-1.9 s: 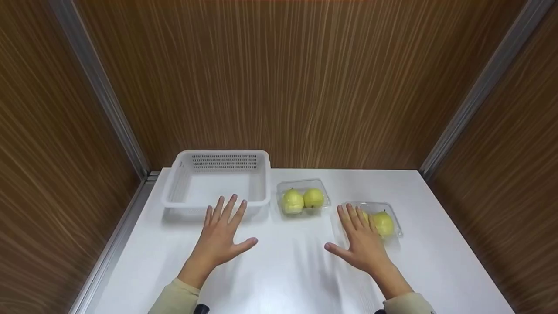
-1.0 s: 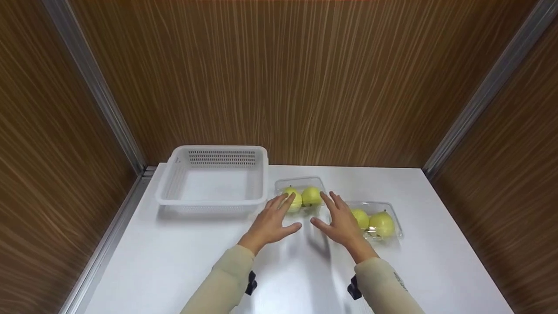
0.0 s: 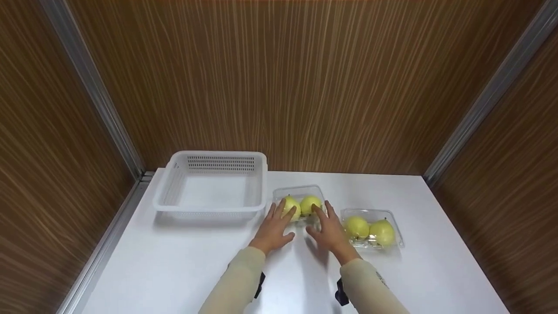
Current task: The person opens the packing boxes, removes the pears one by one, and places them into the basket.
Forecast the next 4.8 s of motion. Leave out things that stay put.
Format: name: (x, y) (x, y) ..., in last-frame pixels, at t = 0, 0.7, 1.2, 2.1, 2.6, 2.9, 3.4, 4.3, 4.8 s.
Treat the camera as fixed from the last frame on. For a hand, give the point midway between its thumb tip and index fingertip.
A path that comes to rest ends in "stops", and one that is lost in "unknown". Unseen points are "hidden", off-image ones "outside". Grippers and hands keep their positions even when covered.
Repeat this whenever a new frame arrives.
clear plastic clamshell box: (300, 204) (299, 214) (299, 223) (299, 231) stops
left hand: (299, 218) (294, 228) (294, 237) (306, 234) unknown
right hand: (315, 214) (315, 226) (318, 236) (314, 240) (314, 233) (325, 229) (332, 238) (307, 249) (308, 249)

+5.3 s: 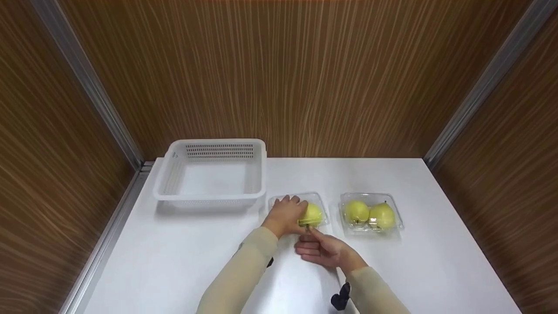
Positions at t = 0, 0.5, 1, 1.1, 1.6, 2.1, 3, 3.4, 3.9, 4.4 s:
left hand: (311, 216) (309, 218) (311, 218) (311, 217) (313, 217) (312, 217) (312, 215) (311, 215) (309, 216) (310, 197)

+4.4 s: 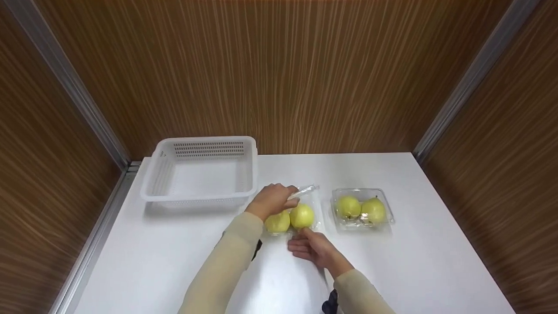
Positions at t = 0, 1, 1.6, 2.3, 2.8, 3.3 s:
left hand: (302, 194) (295, 170) (291, 176) (289, 184) (290, 198) (279, 217)

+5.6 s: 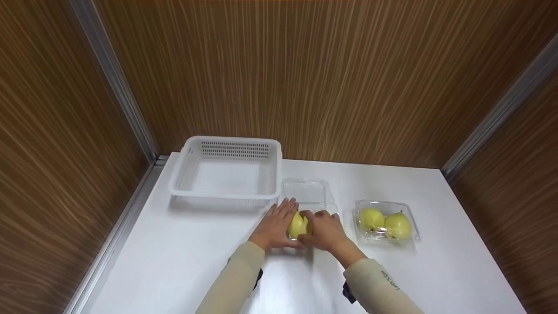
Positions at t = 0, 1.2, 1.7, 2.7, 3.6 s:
yellow-green pear: (298, 225) (301, 223) (311, 220) (284, 184) hidden
right hand: (304, 222) (305, 219) (314, 216) (288, 179) unknown

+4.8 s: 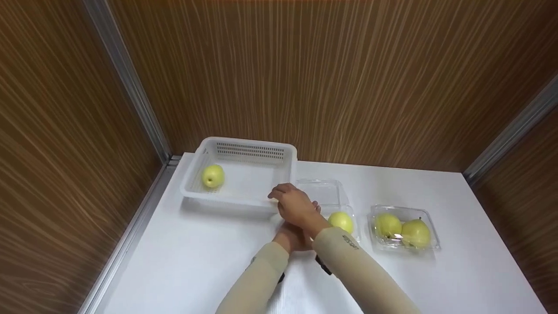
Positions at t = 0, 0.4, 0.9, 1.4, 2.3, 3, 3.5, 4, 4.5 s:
yellow-green pear: (340, 223) (340, 223) (338, 227) (337, 227) (335, 229) (334, 228) (334, 228) (335, 219) (324, 198)
right hand: (280, 196) (312, 202) (340, 217) (338, 224) (337, 221) (336, 221) (335, 221) (334, 215) (323, 195)

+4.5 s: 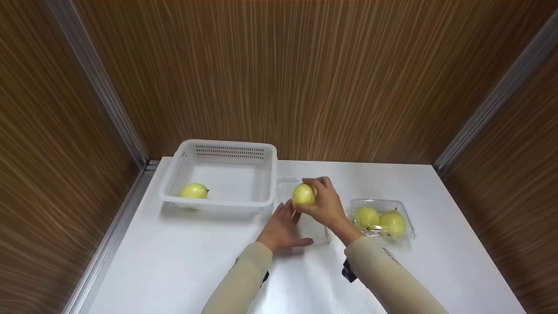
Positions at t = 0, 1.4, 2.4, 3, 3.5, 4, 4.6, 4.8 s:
yellow-green pear: (303, 195) (254, 188) (226, 195) stops
left hand: (311, 221) (305, 217) (310, 222) (311, 221) (309, 218) (309, 218) (350, 228) (364, 232)
right hand: (303, 192) (252, 185) (266, 191) (315, 198) (354, 208) (407, 216) (408, 222) (402, 225)

